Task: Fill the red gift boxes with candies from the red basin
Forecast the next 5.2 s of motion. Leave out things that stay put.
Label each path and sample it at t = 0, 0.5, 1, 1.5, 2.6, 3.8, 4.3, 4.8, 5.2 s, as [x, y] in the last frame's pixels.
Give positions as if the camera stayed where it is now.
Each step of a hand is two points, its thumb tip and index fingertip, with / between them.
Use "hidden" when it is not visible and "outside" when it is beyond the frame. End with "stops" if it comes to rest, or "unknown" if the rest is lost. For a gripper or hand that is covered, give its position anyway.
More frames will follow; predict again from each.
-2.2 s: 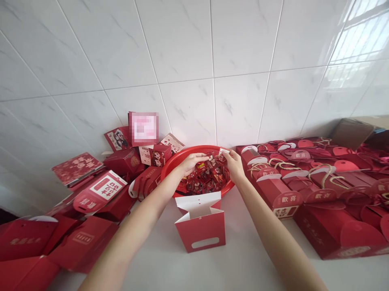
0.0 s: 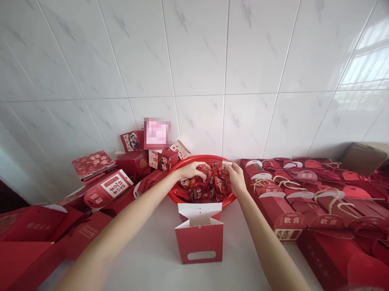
handful of wrapped candies: [226, 168] [224, 168] [223, 169] [221, 170] [213, 169] [216, 169] [216, 168] [218, 167] [220, 171]
left hand: [205, 180]/[210, 173] [204, 168]/[207, 161] [202, 173]/[207, 164] [206, 169]/[208, 163] [213, 177]/[218, 161] [208, 176]/[208, 170] [205, 171]/[206, 170] [210, 173]/[209, 168] [190, 187]/[192, 184]
right hand: [224, 163]/[225, 166] [222, 164]/[221, 166] [220, 165]/[220, 168] [217, 167]/[217, 169] [209, 171]/[211, 167] [208, 169]/[211, 169] [205, 174]/[211, 164] [208, 167]/[214, 163] [215, 168]/[221, 166]

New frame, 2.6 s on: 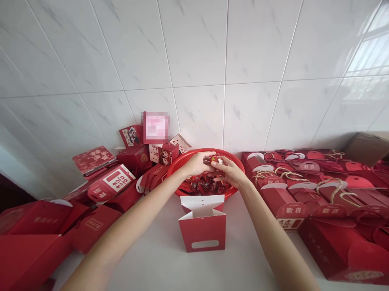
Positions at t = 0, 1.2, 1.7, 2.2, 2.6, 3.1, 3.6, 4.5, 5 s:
handful of wrapped candies: [214, 162] [217, 161] [217, 161] [219, 160] [221, 164] stops
left hand: [214, 170]/[219, 154] [209, 168]/[209, 163] [206, 163]/[207, 162] [211, 165]/[211, 160] [191, 180]/[194, 177] [197, 183]/[202, 176] [201, 172]/[199, 168] [189, 181]/[198, 178] [194, 185]/[195, 183]
right hand: [210, 163]/[212, 159] [209, 162]/[212, 162] [206, 166]/[213, 157] [210, 159]/[215, 155] [216, 161]/[222, 159] [215, 162]/[221, 161] stops

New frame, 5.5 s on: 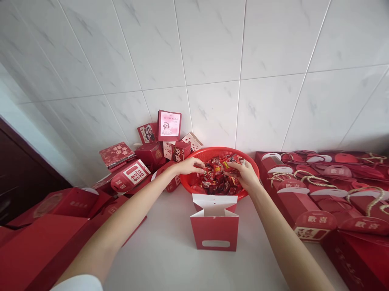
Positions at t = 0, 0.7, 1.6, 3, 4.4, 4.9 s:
red gift box with oval window: [215, 227] [215, 227] [217, 219] [218, 218] [220, 217] [237, 235]
handful of wrapped candies: [232, 162] [227, 161] [224, 184] [217, 194] hidden hidden
left hand: [207, 174]/[205, 173] [217, 165]/[211, 159] [207, 209]/[212, 196] [207, 211]/[219, 190] [209, 208]/[218, 191] [223, 203]/[227, 195]
right hand: [226, 163]/[233, 162] [223, 161]/[225, 162] [218, 187]/[217, 176] [212, 202]/[219, 194] [236, 168]/[236, 166] [259, 231]/[245, 210]

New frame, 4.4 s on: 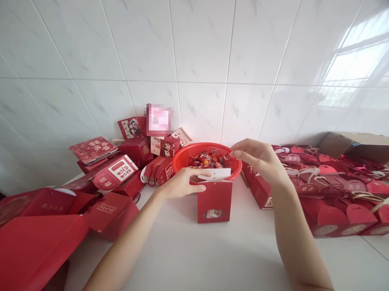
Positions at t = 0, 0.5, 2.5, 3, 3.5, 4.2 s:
red gift box with oval window: [215, 199] [231, 209] hidden hidden hidden hidden
red floral gift box: [94, 151] [94, 151] [94, 151] [94, 151] [93, 149] [213, 209]
left hand: [208, 190]/[212, 176] [220, 183]/[222, 177] [216, 180]/[220, 178] [117, 151]/[113, 153] [90, 133]/[88, 139] [211, 175]/[222, 179]
right hand: [233, 152]/[231, 152] [249, 196]/[237, 185] unknown

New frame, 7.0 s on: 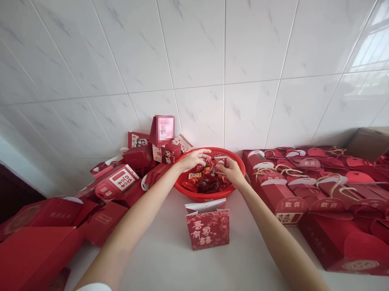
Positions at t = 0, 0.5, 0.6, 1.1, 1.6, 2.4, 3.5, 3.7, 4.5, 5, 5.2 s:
handful of red wrapped candies: [219, 165] [217, 170] [218, 169] [218, 169] [213, 167] [220, 161] [221, 157] [224, 157] [224, 161] stops
left hand: [204, 165]/[212, 153] [196, 166]/[198, 167] [198, 169]/[199, 169] [203, 180]/[204, 178] [211, 163]/[210, 164] [221, 155]/[218, 156] [218, 155]/[214, 147] [220, 154]/[218, 150] [213, 158]/[214, 156] [198, 192]/[203, 185] [200, 187]/[205, 183]
right hand: [217, 164]/[216, 161] [215, 167]/[217, 167] [216, 166]/[217, 166] [217, 167]/[217, 166] [210, 168]/[214, 166] [216, 158]/[218, 162] [217, 160]/[219, 157] [218, 159]/[221, 156] [216, 161]/[217, 158] stops

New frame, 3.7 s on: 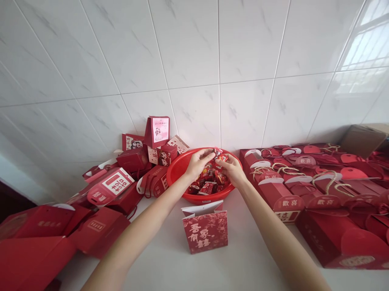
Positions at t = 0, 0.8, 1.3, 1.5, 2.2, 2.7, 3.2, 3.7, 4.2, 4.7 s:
handful of red wrapped candies: [220, 158] [221, 162] [220, 161] [220, 162] [220, 160] [220, 162] [207, 166] [220, 185] [219, 194] [203, 202]
left hand: [216, 155]/[214, 151] [209, 159]/[211, 157] [195, 194]/[201, 186] [197, 188]/[202, 184] [199, 168]/[202, 157] [198, 162]/[198, 159] [190, 163]/[198, 159] [187, 211]/[189, 215] [198, 223]/[206, 207] [198, 231]/[208, 203]
right hand: [215, 159]/[218, 156] [212, 162]/[214, 159] [212, 163]/[214, 159] [211, 164]/[213, 160] [212, 161]/[214, 159] [214, 158]/[214, 158] [205, 158]/[202, 158] [219, 188]/[216, 185] [219, 200]/[214, 200] [204, 209]/[200, 210]

